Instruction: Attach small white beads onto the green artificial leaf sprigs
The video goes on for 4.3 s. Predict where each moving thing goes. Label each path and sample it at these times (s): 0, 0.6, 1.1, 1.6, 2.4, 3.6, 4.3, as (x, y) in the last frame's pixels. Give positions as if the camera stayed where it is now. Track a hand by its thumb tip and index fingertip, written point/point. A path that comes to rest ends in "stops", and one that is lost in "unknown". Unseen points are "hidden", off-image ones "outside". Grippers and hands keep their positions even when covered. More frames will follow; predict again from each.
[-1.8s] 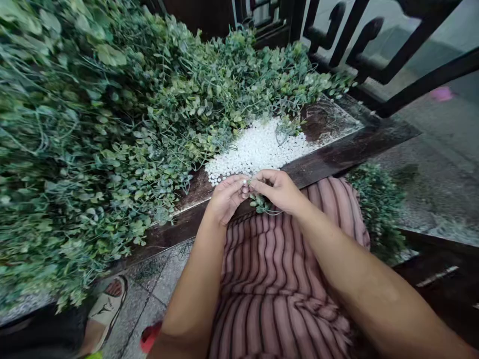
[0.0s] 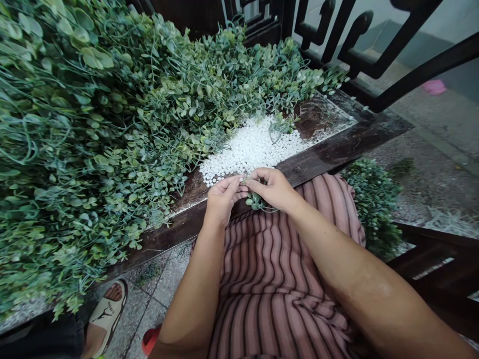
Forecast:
small green leaf sprig: (254, 199) (251, 199) (252, 200) (253, 181) (249, 187) (253, 179) (254, 174)
left hand: (244, 179)/(244, 178) (243, 179)/(241, 178) (245, 181)/(243, 180) (238, 178)/(232, 172) (242, 179)/(235, 178) (251, 182)/(246, 186) (244, 183)/(242, 186)
right hand: (245, 182)/(250, 189) (243, 182)/(245, 191) (241, 183)/(246, 191) (249, 162)/(249, 167) (239, 189)/(246, 183) (251, 171)/(259, 173) (237, 184)/(250, 177)

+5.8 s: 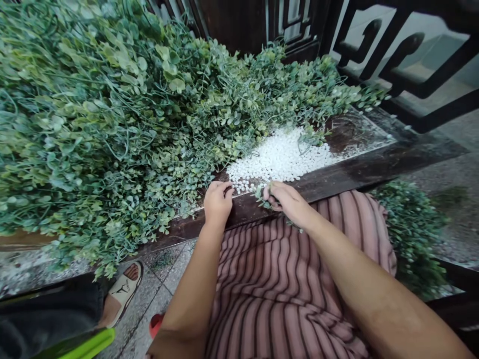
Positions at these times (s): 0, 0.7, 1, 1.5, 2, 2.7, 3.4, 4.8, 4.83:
left hand: (232, 190)/(234, 186) (253, 185)/(248, 184) (260, 187)/(258, 183) (259, 187)/(257, 184) (260, 188)/(258, 186) stops

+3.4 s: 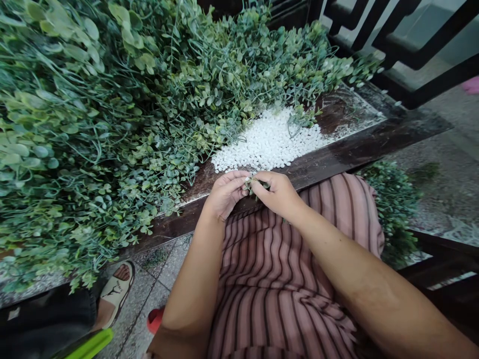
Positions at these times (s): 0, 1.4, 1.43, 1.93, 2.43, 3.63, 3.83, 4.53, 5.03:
right hand: (253, 184)/(257, 194) (255, 182)/(261, 190) (255, 182)/(261, 190) (255, 182)/(254, 190) (253, 179)/(247, 188) (256, 183)/(255, 190) (256, 184)/(256, 190) (253, 182)/(249, 192) (259, 180)/(252, 187)

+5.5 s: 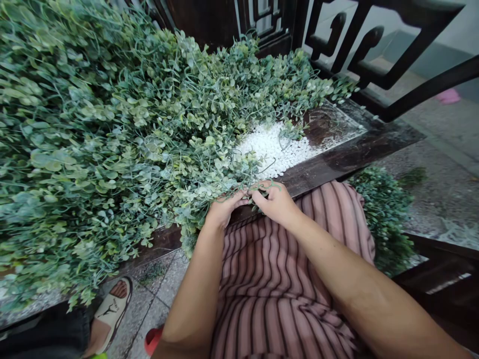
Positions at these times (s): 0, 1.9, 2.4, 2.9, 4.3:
small green leaf sprig: (254, 197) hidden (263, 193) (265, 192) (268, 193)
bunch of green leaf sprigs: (221, 182) (192, 182) (147, 144) hidden (255, 60)
right hand: (253, 192)/(251, 200) (204, 197)/(173, 166) (149, 109)/(140, 96) unknown

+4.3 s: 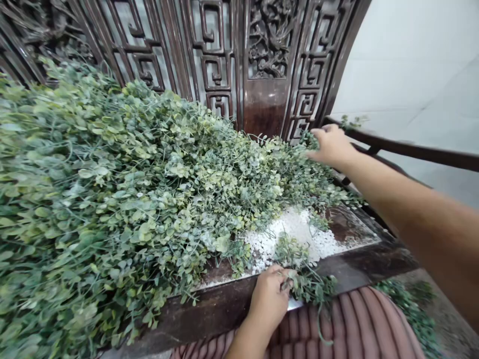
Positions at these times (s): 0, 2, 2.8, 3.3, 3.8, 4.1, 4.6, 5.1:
small green leaf sprig: (305, 284) (294, 290) (304, 282) (300, 285) (296, 287) (304, 283) stops
bunch of green leaf sprigs: hidden (211, 233) (319, 96) (317, 158) hidden hidden hidden hidden
bunch of green leaf sprigs: hidden hidden hidden (208, 244) (206, 235) (291, 128) (311, 161) hidden
left hand: (287, 285)/(297, 276) (288, 284)/(296, 275) (288, 283)/(296, 274) (287, 278)/(290, 266) (288, 282)/(296, 277) (284, 285)/(296, 274) stops
right hand: (296, 156)/(305, 134) (228, 239)/(214, 224) (306, 135)/(313, 103) (221, 286)/(204, 232) (218, 240)/(210, 232) (280, 138)/(280, 121) (259, 236)/(251, 211) (251, 239)/(247, 225)

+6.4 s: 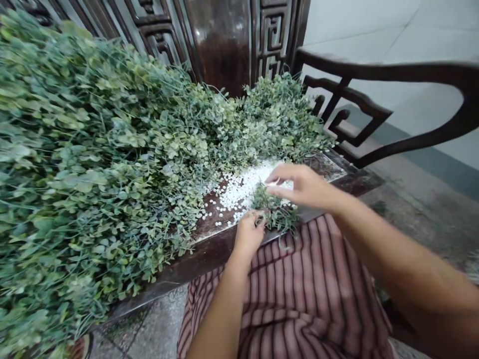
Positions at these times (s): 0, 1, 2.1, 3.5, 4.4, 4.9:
small green leaf sprig: (274, 217) (284, 220) stops
green sprig with long stem: (284, 211) (316, 192) (405, 259) hidden hidden hidden
dark green leaf sprig: hidden hidden hidden outside (262, 258) (253, 255)
right hand: (268, 186)/(267, 184) (362, 193)/(358, 198) (446, 271)/(450, 284) outside (265, 257)/(271, 251) (254, 230)/(252, 229)

